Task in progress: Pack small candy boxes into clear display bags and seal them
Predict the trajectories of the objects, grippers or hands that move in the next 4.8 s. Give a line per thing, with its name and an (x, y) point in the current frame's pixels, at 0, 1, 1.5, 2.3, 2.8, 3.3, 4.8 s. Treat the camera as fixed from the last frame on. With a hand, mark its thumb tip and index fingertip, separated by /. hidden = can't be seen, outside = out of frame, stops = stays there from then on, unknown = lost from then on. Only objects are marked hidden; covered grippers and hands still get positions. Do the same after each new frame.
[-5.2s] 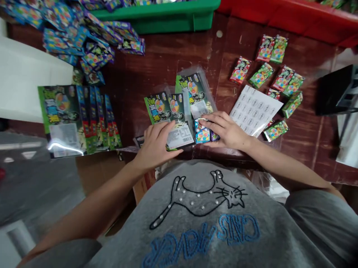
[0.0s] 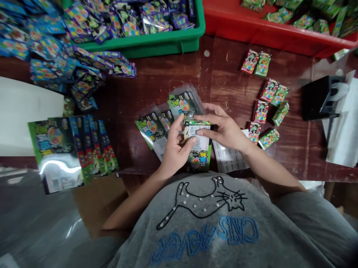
clear display bag with green printed card: (197, 146) (198, 148) (197, 148) (202, 146) (205, 146) (210, 141) (200, 123)
white sticker sheet: (230, 155) (230, 155) (230, 155) (230, 155) (233, 154) (227, 126) (229, 125)
left hand: (198, 137)/(185, 114) (188, 128)/(185, 115) (193, 130)/(191, 129) (197, 133)/(197, 131) (200, 130)/(199, 131) (211, 122)/(213, 124) (177, 123)/(169, 107)
right hand: (197, 134)/(193, 118) (208, 131)/(209, 124) (203, 134)/(204, 132) (213, 131)/(213, 133) (219, 137)/(215, 132) (217, 104)/(216, 108) (237, 132)/(256, 110)

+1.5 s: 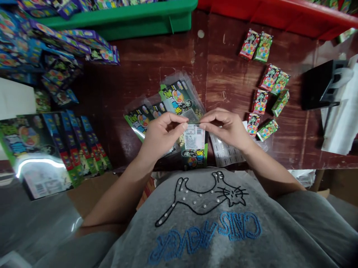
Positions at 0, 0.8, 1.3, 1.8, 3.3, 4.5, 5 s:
clear display bag with green printed card: (194, 144) (199, 142) (202, 141) (207, 136) (195, 116) (200, 154) (203, 155)
white sticker sheet: (228, 150) (228, 150) (231, 147) (224, 119) (219, 135) stops
left hand: (188, 125)/(186, 123) (193, 128)/(193, 126) (196, 124)/(195, 125) (208, 115)/(209, 117) (170, 118)/(159, 99) (194, 135)/(192, 135) (198, 140)/(196, 136)
right hand: (200, 128)/(201, 126) (210, 126)/(210, 128) (216, 131)/(212, 126) (214, 95)/(213, 100) (236, 126)/(256, 101) (209, 136)/(219, 102) (215, 135)/(215, 104)

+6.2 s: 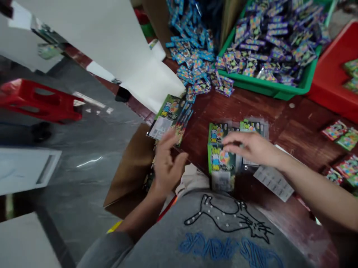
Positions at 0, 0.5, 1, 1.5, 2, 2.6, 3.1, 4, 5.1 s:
clear display bag with green printed card: (222, 165) (166, 119) (172, 137) (168, 130) (166, 125) (176, 117) (173, 119) hidden hidden
stack of filled display bags: (171, 119) (175, 124) (181, 144) (183, 139) (182, 133) (185, 129) (181, 130) (147, 88) (148, 85)
clear display bag with green printed card: (216, 134) (216, 134) (216, 134) (216, 134) (216, 134) (216, 134) (216, 134) (216, 134) (224, 142)
left hand: (206, 160)/(208, 153) (158, 125)/(167, 128) (164, 144)/(173, 147) (149, 131)/(171, 138) unknown
right hand: (224, 143)/(222, 141) (170, 101)/(174, 103) (180, 124)/(176, 125) (169, 136)/(173, 129) (166, 131)/(175, 124) (200, 89)/(189, 91) (185, 136)/(168, 115) (155, 99)/(137, 76) (220, 132)/(226, 120)

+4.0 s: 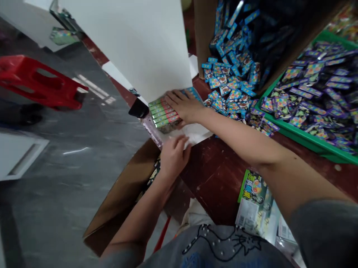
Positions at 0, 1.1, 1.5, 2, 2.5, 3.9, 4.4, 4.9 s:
clear display bag with green printed card: (251, 200) (249, 189) (268, 222) (255, 189) (222, 182) (238, 188) stops
blue candy box: hidden (226, 130) (226, 130) (226, 130) (226, 130) (324, 218) (277, 200) (270, 200)
purple candy box: hidden hidden hidden (243, 125) (243, 125) (292, 213) (293, 213) (284, 211)
left hand: (190, 143)/(189, 135) (265, 212)/(245, 174) (298, 244)/(285, 220) (274, 210)/(264, 193) (218, 200)/(215, 183) (284, 206)/(280, 211) (260, 207)/(274, 188) (260, 211)/(289, 183)
right hand: (181, 125)/(167, 99) (254, 185)/(261, 169) (306, 240)/(295, 222) (278, 189)/(273, 194) (241, 149)/(249, 136) (348, 209)/(317, 193) (288, 220)/(292, 180) (273, 221)/(286, 187)

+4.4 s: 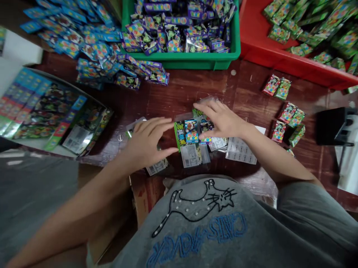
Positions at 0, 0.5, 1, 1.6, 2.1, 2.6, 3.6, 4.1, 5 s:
clear display bag with green printed card: (148, 149) (148, 149) (153, 154) (177, 149) (184, 143) (189, 134) (168, 139) (172, 140) (206, 148)
blue candy box: (191, 131) (193, 135) (194, 147) hidden hidden hidden hidden hidden hidden
purple candy box: (206, 132) (204, 135) (208, 153) (202, 147) hidden hidden hidden hidden hidden
red candy box: (272, 84) (272, 84) (272, 84) (272, 84) (272, 84) (270, 85) (186, 129) (188, 129) hidden
green candy box: (284, 88) (284, 88) (284, 88) (284, 88) (284, 88) (281, 90) (196, 130) (198, 126) hidden
left hand: (176, 145)/(176, 124) (189, 147)/(188, 112) (151, 159)/(164, 142) (175, 160)/(177, 137) (186, 150)/(185, 129) (189, 143)/(184, 124) (172, 151)/(164, 130) (176, 150)/(166, 129) (204, 142)/(195, 123)
right hand: (197, 140)/(192, 108) (198, 148)/(194, 116) (195, 163)/(199, 129) (205, 167)/(199, 132) (203, 153)/(199, 133) (266, 92)/(274, 72) (188, 142)/(177, 126) (198, 138)/(182, 116) (217, 136)/(212, 124)

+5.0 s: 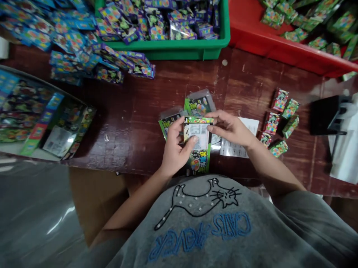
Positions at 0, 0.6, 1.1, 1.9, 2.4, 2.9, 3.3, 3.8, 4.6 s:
white sticker sheet: (239, 140) (239, 140) (239, 140) (241, 134) (249, 124) (259, 108) (262, 101) (254, 98) (249, 98)
clear display bag with green printed card: (197, 144) (203, 151) (205, 150) (202, 147) (206, 143) (206, 143) (206, 143) (206, 143) (207, 149)
left hand: (195, 139)/(184, 119) (192, 133)/(193, 129) (200, 130)/(199, 129) (200, 126)/(198, 123) (239, 108)/(238, 107) (241, 87)/(226, 99) (243, 94)/(236, 93) (240, 88)/(234, 92) (208, 129)/(208, 128)
right hand: (208, 132)/(203, 119) (217, 138)/(218, 130) (215, 135)/(213, 132) (237, 130)/(241, 114) (262, 113)/(260, 112) (276, 94)/(268, 109) (269, 94)/(263, 101) (263, 91)/(261, 93) (218, 129)/(214, 113)

